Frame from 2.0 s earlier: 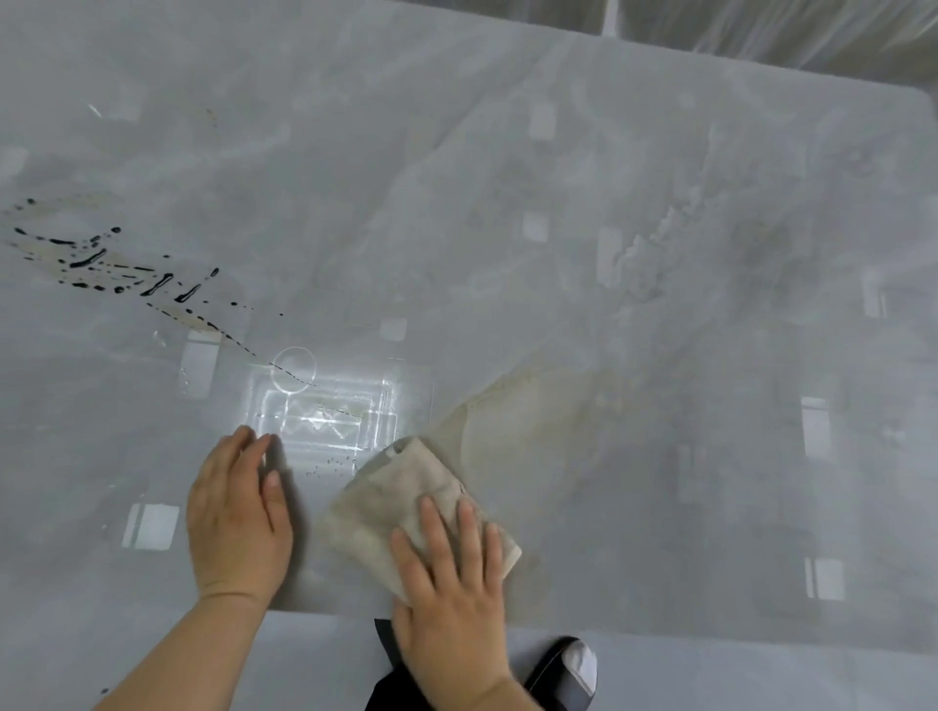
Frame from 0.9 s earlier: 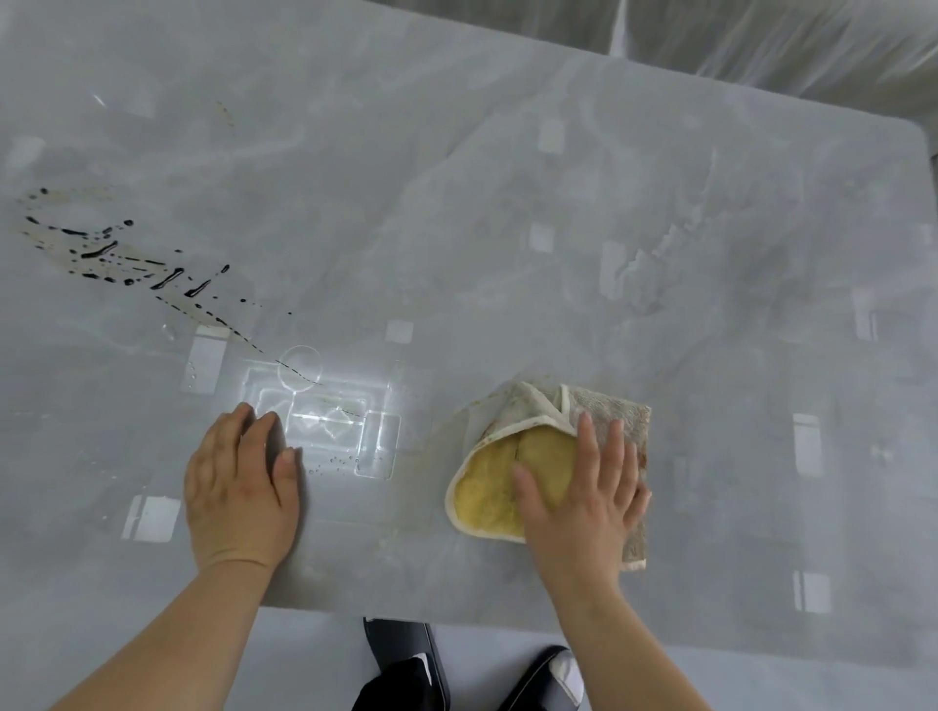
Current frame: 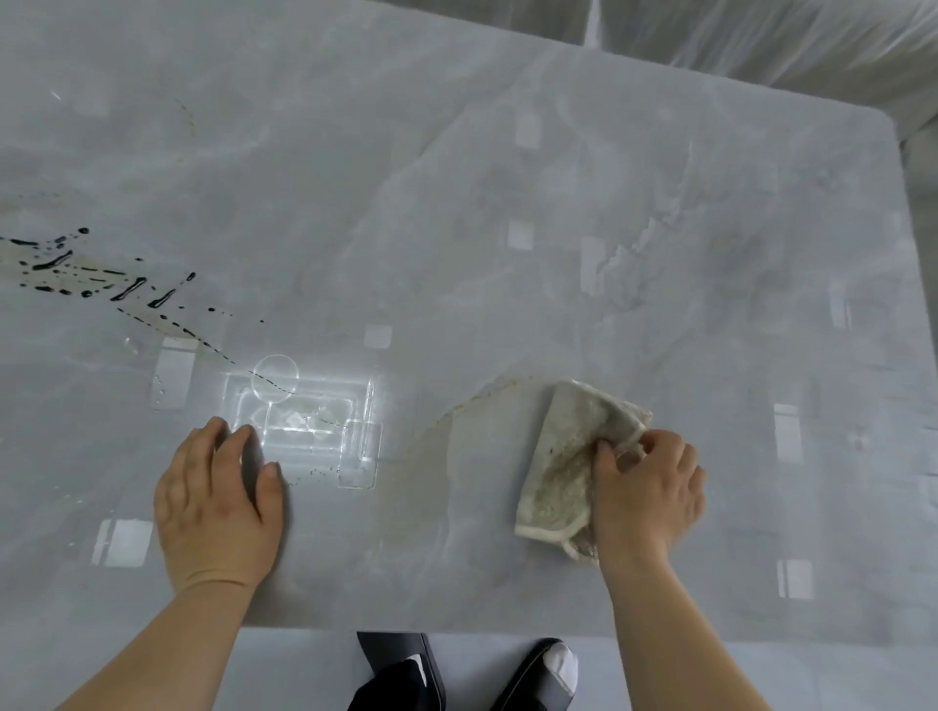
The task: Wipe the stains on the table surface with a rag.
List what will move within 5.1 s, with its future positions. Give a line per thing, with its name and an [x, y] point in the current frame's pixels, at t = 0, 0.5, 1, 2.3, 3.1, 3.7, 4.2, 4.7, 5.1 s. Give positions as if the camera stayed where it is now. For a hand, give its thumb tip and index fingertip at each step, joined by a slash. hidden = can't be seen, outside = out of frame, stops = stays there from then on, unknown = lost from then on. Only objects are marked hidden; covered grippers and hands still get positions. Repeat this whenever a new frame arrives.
beige and yellow rag: [586, 466] [415, 440] [396, 430] [659, 197] [459, 164] [434, 90] [446, 107] [555, 179] [664, 176]
left hand: [271, 462]/[237, 437] [259, 459]/[237, 438] [260, 461]/[238, 443] [353, 244]/[324, 227] [355, 237]/[323, 234] [351, 236]/[323, 233] [352, 236]/[324, 237] [358, 234]/[326, 231] [356, 233]/[322, 227]
right hand: [610, 441]/[636, 435] [359, 497]/[355, 460] [357, 486]/[353, 451] [618, 210]/[633, 180] [458, 219]/[432, 180] [408, 128]/[389, 85] [411, 141]/[401, 105] [515, 190]/[522, 168] [624, 181]/[642, 159]

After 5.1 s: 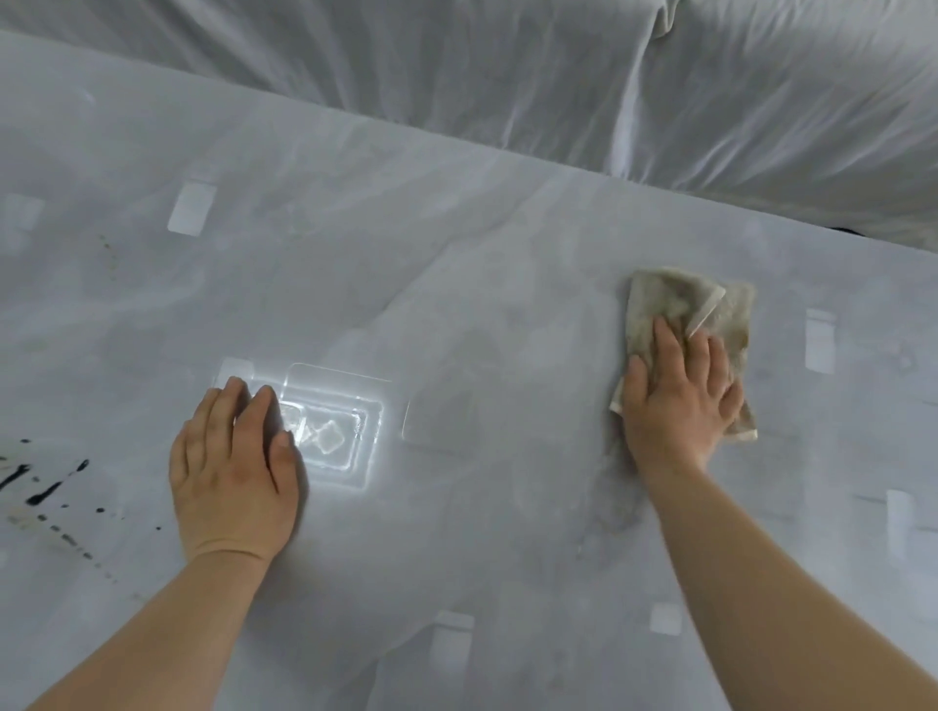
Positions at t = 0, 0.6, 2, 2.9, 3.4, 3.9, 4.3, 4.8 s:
beige and yellow rag: [686, 352] [556, 340] [29, 122] [337, 234] [313, 298] [205, 329] [174, 318] [56, 335]
left hand: [279, 430]/[254, 394] [276, 431]/[258, 373] outside outside outside outside outside outside
right hand: [635, 352]/[661, 319] [503, 338]/[537, 298] outside [280, 242]/[332, 210] [243, 315]/[314, 285] [136, 384]/[186, 342] [117, 337]/[158, 278] outside/[66, 333]

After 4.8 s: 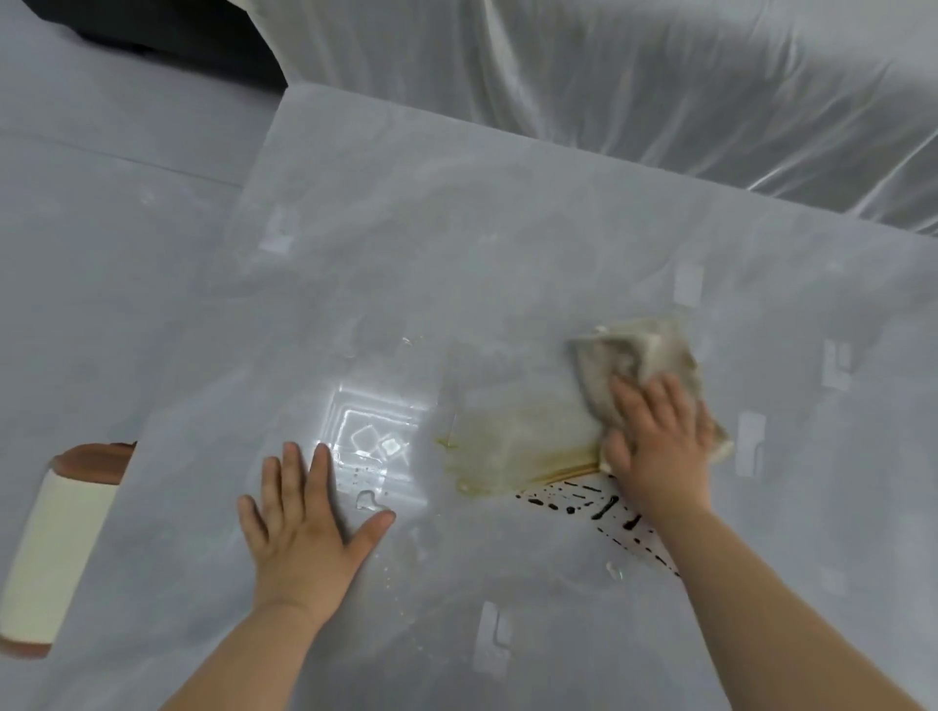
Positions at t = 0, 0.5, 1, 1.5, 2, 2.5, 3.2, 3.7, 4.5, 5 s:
beige and yellow rag: [648, 393] [651, 465] [520, 521] [618, 591] [763, 676] outside [841, 633] [741, 524] [662, 565] [504, 564]
left hand: [381, 524]/[304, 435] [384, 499]/[311, 435] [386, 501]/[317, 437] [387, 629]/[314, 566] [384, 625]/[312, 562] [386, 626]/[314, 562] [402, 659]/[319, 568] [391, 603]/[334, 533] [384, 593]/[332, 536] [385, 593]/[331, 539]
right hand: [605, 427]/[602, 386] [638, 528]/[624, 491] [497, 613]/[480, 562] [563, 639]/[573, 569] outside/[719, 642] outside [763, 617]/[815, 591] [695, 567]/[705, 510] [596, 608]/[620, 539] [466, 541]/[476, 478]

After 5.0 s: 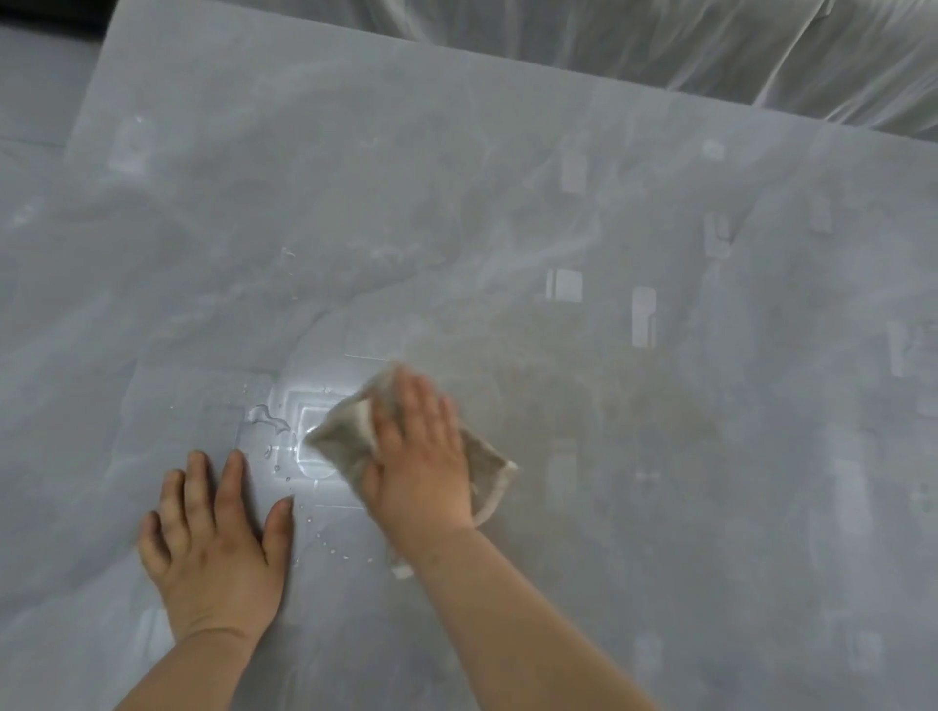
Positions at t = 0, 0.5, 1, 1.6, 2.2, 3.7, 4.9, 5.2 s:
beige and yellow rag: [410, 454] [565, 430] [706, 593] [686, 562] [588, 372] [267, 79] [341, 128] [279, 217]
left hand: [284, 497]/[229, 463] [284, 499]/[228, 462] [283, 502]/[229, 453] [271, 489]/[226, 442] [202, 290]/[167, 256] [99, 217]/[68, 220] [97, 227]/[68, 211] [83, 240]/[50, 197]
right hand: [366, 435]/[374, 376] [535, 388]/[593, 356] [683, 551]/[737, 540] [636, 533]/[700, 528] [546, 348]/[597, 328] [222, 82]/[229, 22] [318, 145]/[321, 94] [237, 234]/[258, 194]

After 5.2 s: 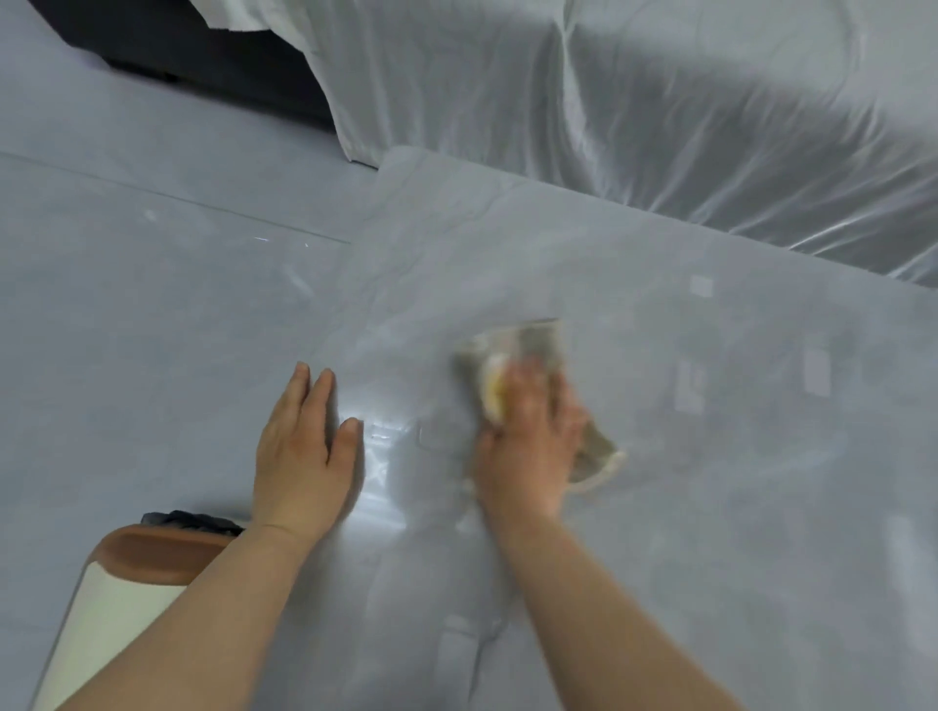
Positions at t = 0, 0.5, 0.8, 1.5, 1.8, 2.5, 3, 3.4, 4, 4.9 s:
beige and yellow rag: [535, 406] [569, 466] [433, 449] [532, 503] [269, 652] [425, 696] outside outside outside [486, 710]
left hand: [349, 413]/[319, 361] [273, 600]/[252, 532] [275, 612]/[248, 536] outside/[234, 625] outside outside outside outside outside outside
right hand: [494, 421]/[510, 373] [530, 463]/[584, 423] [407, 484]/[395, 411] [497, 507]/[530, 443] outside/[203, 662] [408, 709]/[391, 634] outside outside outside outside/[474, 655]

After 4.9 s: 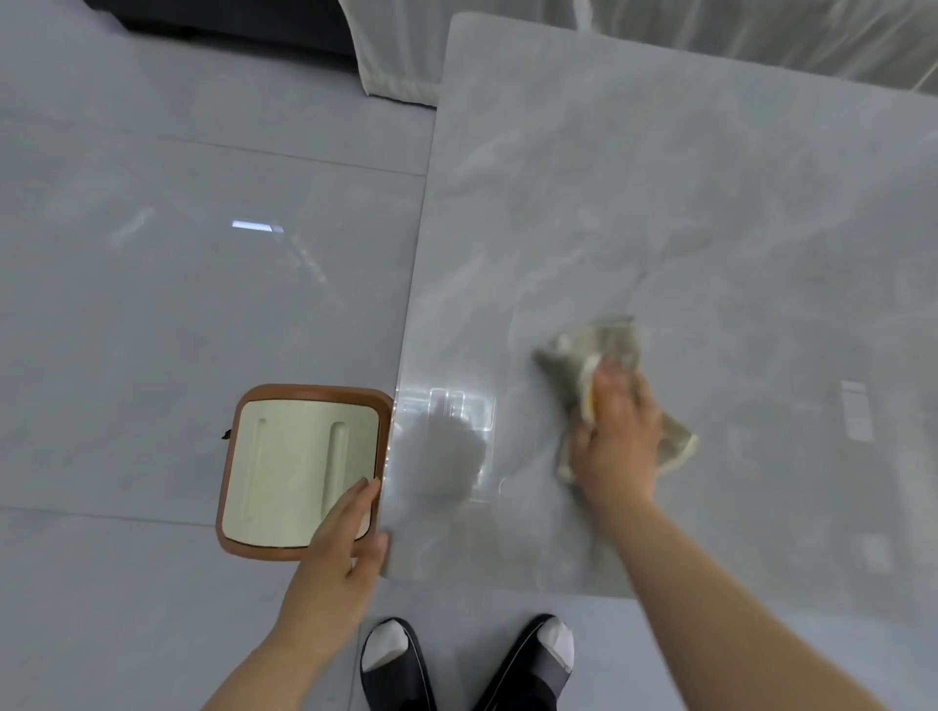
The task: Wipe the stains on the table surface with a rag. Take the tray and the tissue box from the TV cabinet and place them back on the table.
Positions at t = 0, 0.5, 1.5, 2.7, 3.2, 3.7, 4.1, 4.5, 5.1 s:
beige and yellow rag: [608, 399] [665, 307] [619, 72] [611, 350] [489, 460] [470, 467] [478, 471] [482, 481] hidden
left hand: [387, 524]/[382, 464] [416, 331]/[399, 295] [457, 235]/[416, 227] [593, 306]/[548, 269] [475, 410]/[441, 356] [491, 474]/[442, 469] [477, 466]/[461, 389] [491, 501]/[492, 451] unknown
right hand: [583, 421]/[590, 372] [637, 321]/[657, 278] [591, 82]/[598, 43] [607, 345]/[616, 328] [492, 457]/[516, 440] [477, 524]/[470, 500] [489, 481]/[471, 425] [557, 558]/[549, 504] unknown

